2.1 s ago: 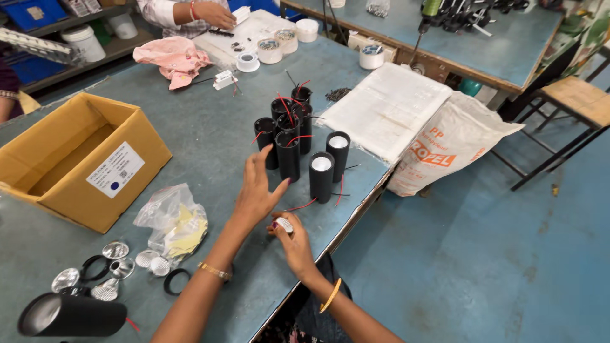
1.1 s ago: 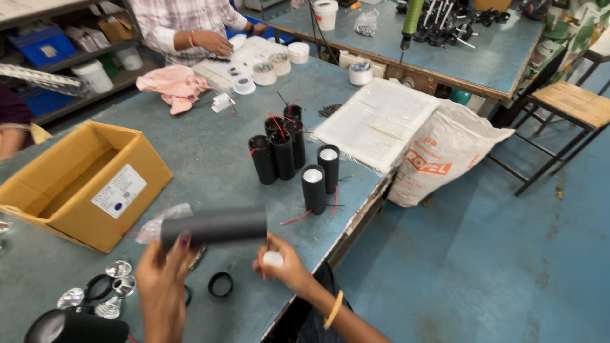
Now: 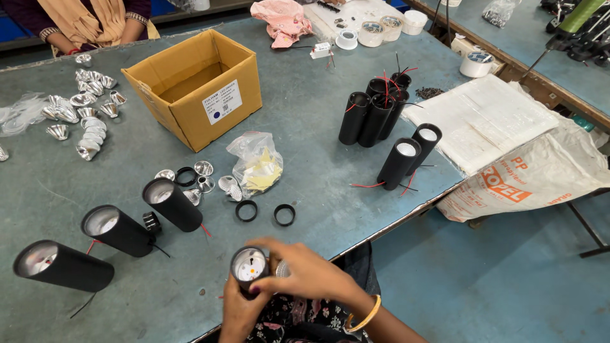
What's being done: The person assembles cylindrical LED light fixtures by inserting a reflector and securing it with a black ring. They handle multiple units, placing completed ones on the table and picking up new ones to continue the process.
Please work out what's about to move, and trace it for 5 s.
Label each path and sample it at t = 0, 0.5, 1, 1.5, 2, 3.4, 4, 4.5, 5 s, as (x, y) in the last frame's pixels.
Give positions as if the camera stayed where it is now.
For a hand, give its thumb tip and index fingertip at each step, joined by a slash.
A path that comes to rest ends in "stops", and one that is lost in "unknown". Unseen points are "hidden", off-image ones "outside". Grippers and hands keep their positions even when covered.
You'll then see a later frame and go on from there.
black cylindrical light housing: (250, 270) (258, 288) (263, 290) (273, 289) (283, 285) (285, 293) (292, 291) stops
silver reflector cup: (282, 270) (313, 237) (320, 223) (321, 225) (322, 226) (279, 239) stops
left hand: (276, 281)/(258, 253) (283, 289)/(264, 272) (285, 292)/(263, 271) (292, 297)/(270, 269) (297, 295)/(275, 268) (307, 303)/(280, 267) (294, 320)/(292, 286) (293, 324)/(299, 287) (288, 325)/(293, 290)
right hand: (261, 283)/(256, 245) (318, 233)/(301, 229) (311, 234)/(306, 211) (324, 240)/(321, 211) (326, 239)/(320, 215) (299, 321)/(288, 300) (302, 313)/(281, 292) (315, 284)/(285, 297) (326, 252)/(321, 247)

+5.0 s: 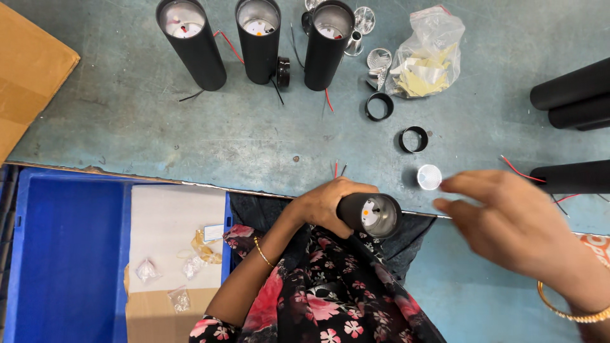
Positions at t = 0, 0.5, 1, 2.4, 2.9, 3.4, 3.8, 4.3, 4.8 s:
silver reflector cup: (429, 177) (429, 177) (443, 187) (381, 216) (380, 216) (376, 211) stops
left hand: (349, 235)/(370, 212) (361, 234)/(379, 198) (364, 234)/(379, 195) (367, 233)/(385, 194) stops
right hand: (446, 213)/(449, 207) (419, 199)/(431, 153) (438, 212)/(436, 171) (391, 244)/(382, 198) (397, 240)/(386, 202) (395, 245)/(380, 226) (399, 232)/(381, 205) (396, 234)/(379, 205) (396, 231)/(374, 201)

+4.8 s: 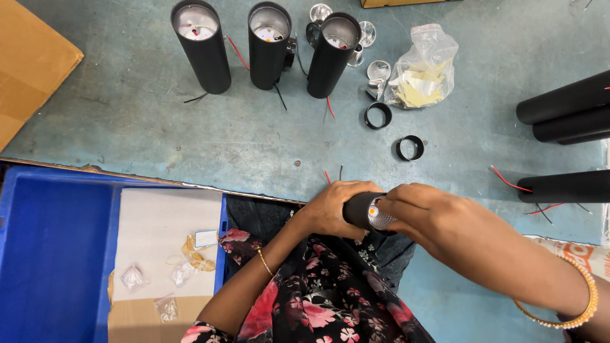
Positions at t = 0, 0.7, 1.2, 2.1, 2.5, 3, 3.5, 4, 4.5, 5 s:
black cylindrical light housing: (366, 211) (366, 212) (366, 211) (367, 204) (368, 194) (367, 192) (367, 190) (368, 191) stops
silver reflector cup: (381, 213) (381, 215) (380, 215) (375, 205) (377, 193) (383, 189) stops
black retaining ring: (378, 116) (378, 116) (378, 116) (378, 116) (391, 116) (392, 194) (388, 191) stops
left hand: (362, 237)/(382, 199) (363, 237)/(383, 201) (364, 236)/(381, 199) (366, 226)/(372, 187) (370, 214)/(368, 175) (374, 214)/(370, 172) (376, 211)/(372, 171) (378, 214)/(372, 171) (378, 218)/(376, 174) (377, 220)/(368, 165)
right hand: (398, 236)/(376, 206) (402, 238)/(382, 211) (405, 236)/(383, 218) (384, 124)/(397, 95) (386, 135)/(384, 96) (378, 220)/(390, 169) (376, 212)/(396, 169) (378, 220)/(394, 166) (385, 221)/(385, 181) (382, 215)/(387, 167)

